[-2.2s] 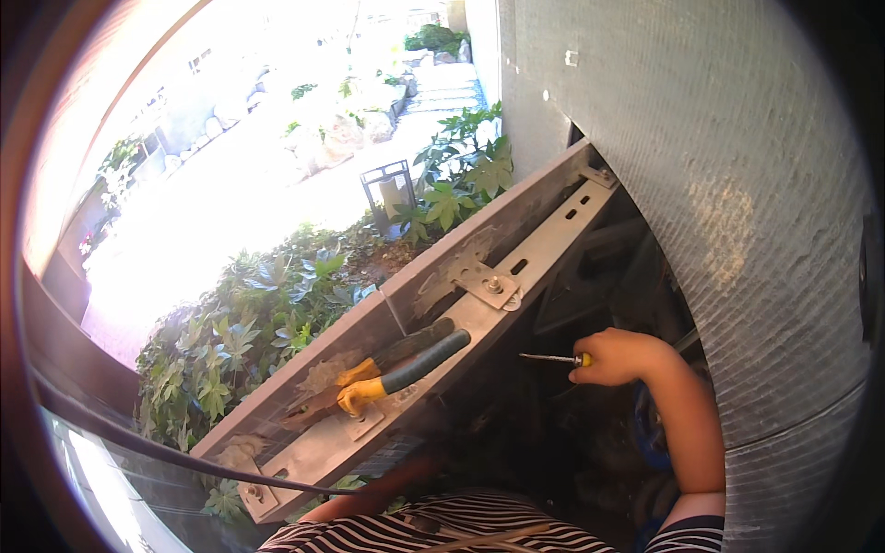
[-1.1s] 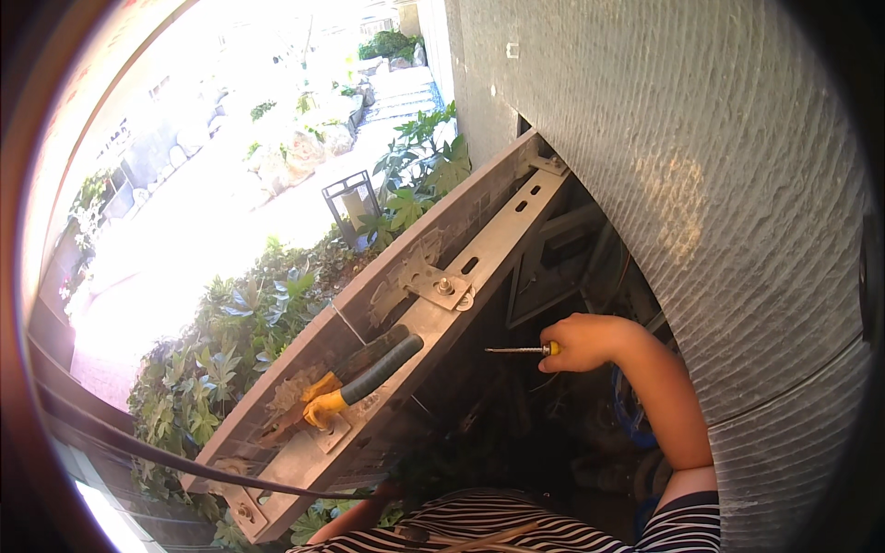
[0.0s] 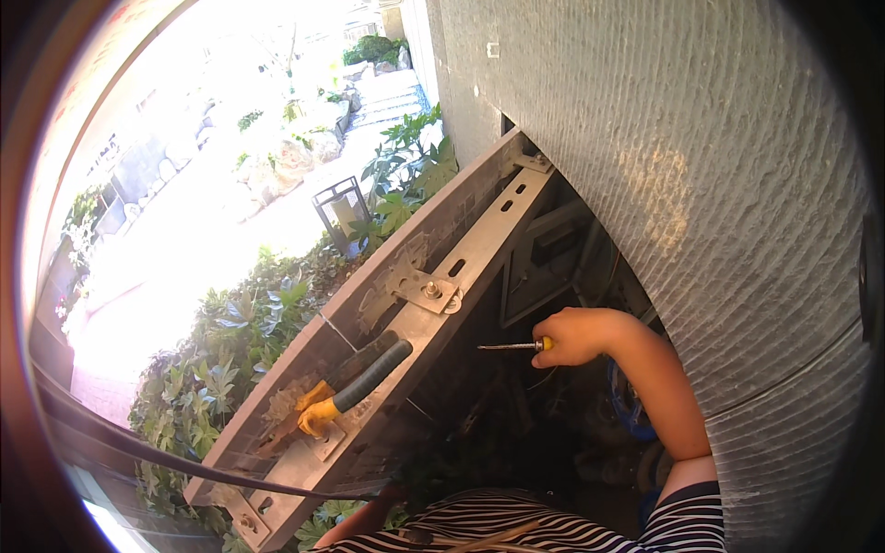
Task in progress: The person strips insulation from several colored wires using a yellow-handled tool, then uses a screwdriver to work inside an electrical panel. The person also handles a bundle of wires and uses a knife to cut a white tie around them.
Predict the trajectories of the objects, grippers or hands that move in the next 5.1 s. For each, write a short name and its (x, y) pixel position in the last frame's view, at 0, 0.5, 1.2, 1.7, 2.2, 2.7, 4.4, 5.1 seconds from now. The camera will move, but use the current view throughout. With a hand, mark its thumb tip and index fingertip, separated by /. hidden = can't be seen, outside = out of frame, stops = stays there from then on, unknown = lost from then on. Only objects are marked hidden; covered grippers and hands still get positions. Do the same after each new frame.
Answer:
left hand: (412, 484)/(412, 491) (413, 487)/(412, 493) (411, 490)/(417, 489) (415, 490)/(413, 492) (417, 485)/(416, 491) (416, 501)/(418, 490) stops

